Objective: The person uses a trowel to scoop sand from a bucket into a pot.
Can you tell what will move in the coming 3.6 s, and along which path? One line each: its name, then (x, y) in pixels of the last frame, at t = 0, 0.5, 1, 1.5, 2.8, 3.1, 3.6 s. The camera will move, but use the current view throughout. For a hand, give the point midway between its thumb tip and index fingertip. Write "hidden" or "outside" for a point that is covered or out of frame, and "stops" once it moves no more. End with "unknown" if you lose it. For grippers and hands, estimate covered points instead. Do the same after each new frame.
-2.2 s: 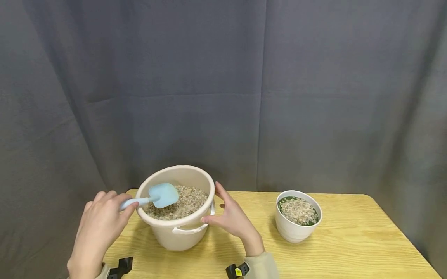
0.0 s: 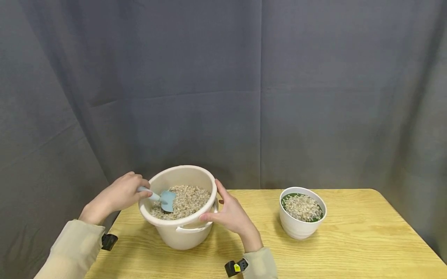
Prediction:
light blue plastic trowel: hidden (169, 200) (174, 195) (172, 195) (177, 193) (175, 191) (181, 186)

